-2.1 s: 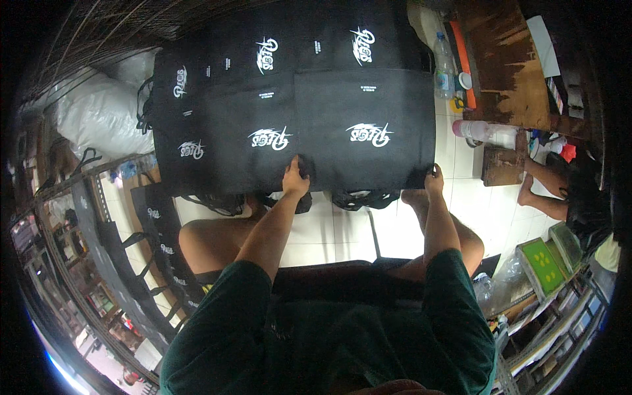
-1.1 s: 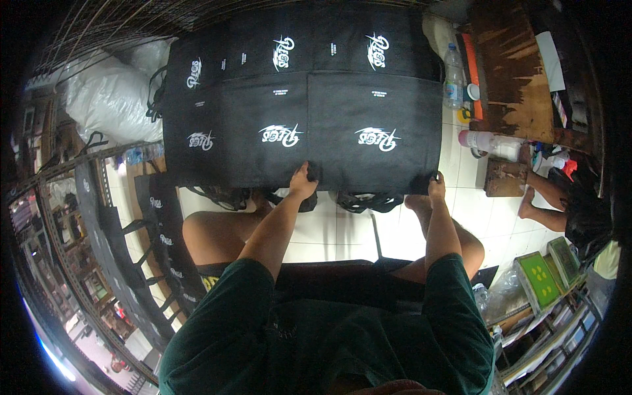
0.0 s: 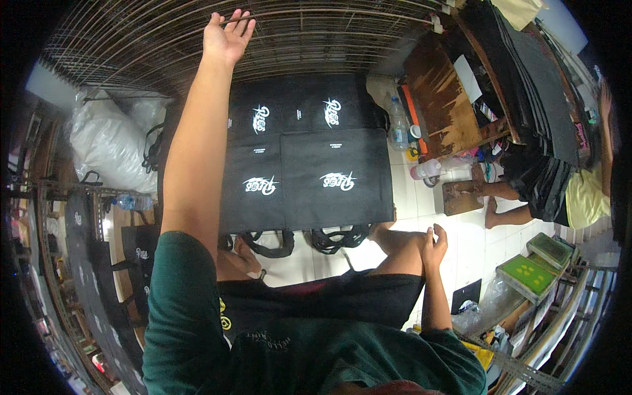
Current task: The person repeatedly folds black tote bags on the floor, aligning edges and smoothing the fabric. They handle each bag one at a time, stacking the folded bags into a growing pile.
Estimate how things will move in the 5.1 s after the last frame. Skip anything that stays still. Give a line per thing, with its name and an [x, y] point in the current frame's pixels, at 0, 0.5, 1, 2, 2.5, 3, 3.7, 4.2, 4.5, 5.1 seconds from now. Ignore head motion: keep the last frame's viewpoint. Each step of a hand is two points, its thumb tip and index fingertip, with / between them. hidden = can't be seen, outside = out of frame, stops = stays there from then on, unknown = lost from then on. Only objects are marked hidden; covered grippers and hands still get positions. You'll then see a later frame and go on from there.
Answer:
wire grid drying rack shelf: [247, 41] [273, 139] [273, 153] [260, 160] stops
black tote bag with white logo: hidden hidden [559, 84] [484, 85] [423, 94] [471, 151] [187, 180] [195, 186] [149, 151] [185, 136]
left hand: [214, 18]/[227, 15] [257, 192]/[263, 189] [269, 204]/[272, 208] [300, 258]/[299, 246] [321, 199]/[372, 205] [233, 147]/[272, 124] [198, 195]/[189, 167] [168, 195]/[165, 181] [112, 149]/[113, 142] [180, 172]/[170, 179]
right hand: [432, 229]/[436, 226] [434, 228]/[438, 225] [534, 227]/[539, 224] unknown

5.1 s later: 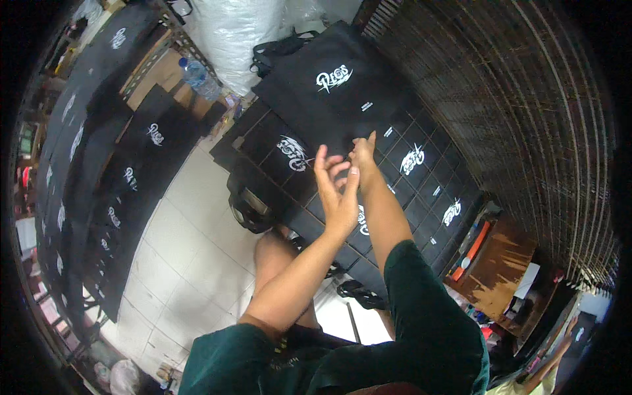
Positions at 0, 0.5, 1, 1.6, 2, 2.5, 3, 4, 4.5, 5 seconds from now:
black tote bag with white logo: [341, 87] [346, 96] [349, 97] [353, 94] stops
black tote bag with white logo: hidden hidden hidden hidden hidden [544, 344] [527, 377] [454, 236] [410, 166] [407, 157]
left hand: [356, 172]/[325, 151] [399, 187]/[388, 174] [403, 188]/[393, 177] [381, 174]/[377, 168] [335, 181]/[330, 180] [324, 188]/[314, 182] [467, 331]/[463, 329] [409, 179]/[424, 137] [351, 157]/[358, 144] [344, 159]/[349, 145]
right hand: [355, 143]/[374, 132] [366, 151]/[371, 139] [368, 151]/[375, 141] [393, 219]/[402, 212] [489, 325]/[497, 322] outside/[513, 380] outside [527, 272]/[525, 265] [473, 224]/[475, 222] [468, 218]/[468, 219]

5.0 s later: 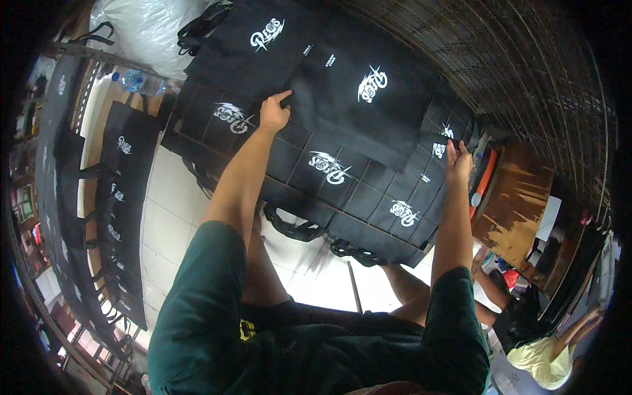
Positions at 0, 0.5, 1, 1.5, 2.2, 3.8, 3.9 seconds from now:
black tote bag with white logo: [360, 84] [363, 86] [362, 86] [360, 86] [366, 87] [370, 96] [374, 95]
left hand: [287, 107]/[289, 91] [289, 109]/[293, 92] [287, 110]/[290, 94] [282, 111]/[289, 93] [284, 108]/[288, 91] [298, 118]/[292, 98] [301, 118]/[294, 97]
right hand: [460, 142]/[461, 144] [456, 155]/[452, 154] [445, 158]/[453, 166] [439, 160]/[445, 167] [453, 162]/[460, 165] [459, 238]/[466, 233] [472, 254]/[477, 247]

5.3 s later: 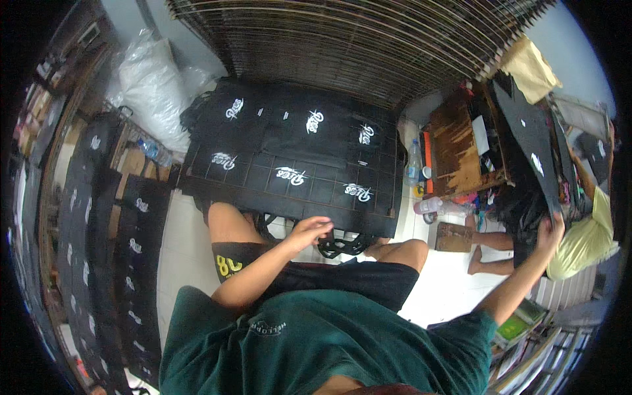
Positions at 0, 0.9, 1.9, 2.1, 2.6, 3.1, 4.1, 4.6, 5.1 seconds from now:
black tote bag with white logo: [531, 150] [408, 192] [366, 136] [367, 136] [361, 134] stops
left hand: [328, 224]/[328, 220] [327, 191]/[336, 163] [323, 172]/[320, 155] [322, 171]/[320, 154] [316, 169]/[315, 153] [315, 167]/[314, 152] [322, 178]/[317, 161] [327, 247]/[329, 225] [316, 239]/[310, 224]
right hand: [549, 215]/[552, 210] [474, 200]/[466, 175] [402, 178]/[416, 169] [401, 180]/[415, 171] [397, 178]/[409, 170] [396, 177]/[411, 169] [403, 192]/[412, 184] [399, 216]/[404, 205] [367, 229]/[370, 223]

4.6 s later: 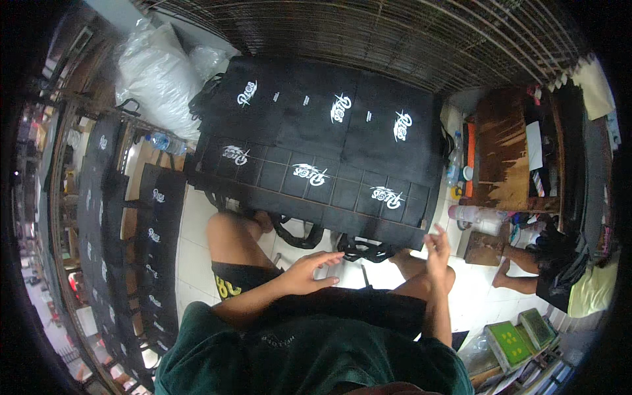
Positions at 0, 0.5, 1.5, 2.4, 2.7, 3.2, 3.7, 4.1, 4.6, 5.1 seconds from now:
black tote bag with white logo: hidden hidden hidden hidden hidden [590, 178] [543, 290] [309, 196] [183, 162] [229, 151]
left hand: [334, 280]/[340, 252] [327, 257]/[324, 235] [324, 251]/[317, 232] [318, 249]/[313, 230] [320, 248]/[315, 231] [366, 247]/[363, 224] [489, 317]/[529, 257] [182, 189]/[186, 146] [104, 152]/[99, 129] [181, 183]/[175, 175]
right hand: [425, 238]/[433, 225] [389, 244]/[393, 237] [380, 247]/[384, 237] [497, 232]/[507, 216] unknown

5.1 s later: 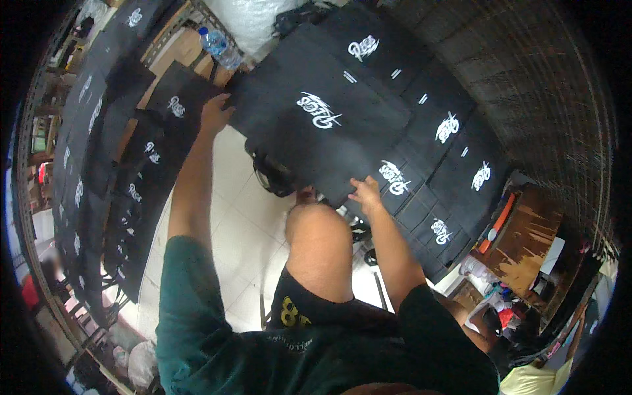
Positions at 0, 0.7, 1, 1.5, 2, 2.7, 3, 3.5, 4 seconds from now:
left hand: [229, 108]/[224, 94] [235, 110]/[234, 98] [235, 110]/[235, 97] [232, 109]/[232, 98] [229, 109]/[227, 98] [231, 115]/[226, 102] [237, 140]/[229, 125] [220, 225]/[217, 213] [251, 251]/[249, 236]
right hand: [351, 178]/[354, 178] [354, 179]/[358, 177] [353, 180]/[357, 178] [353, 179]/[356, 178] [350, 177]/[354, 175] [352, 179]/[359, 174] [363, 191]/[371, 185] [423, 266]/[427, 260] [539, 360]/[537, 364]

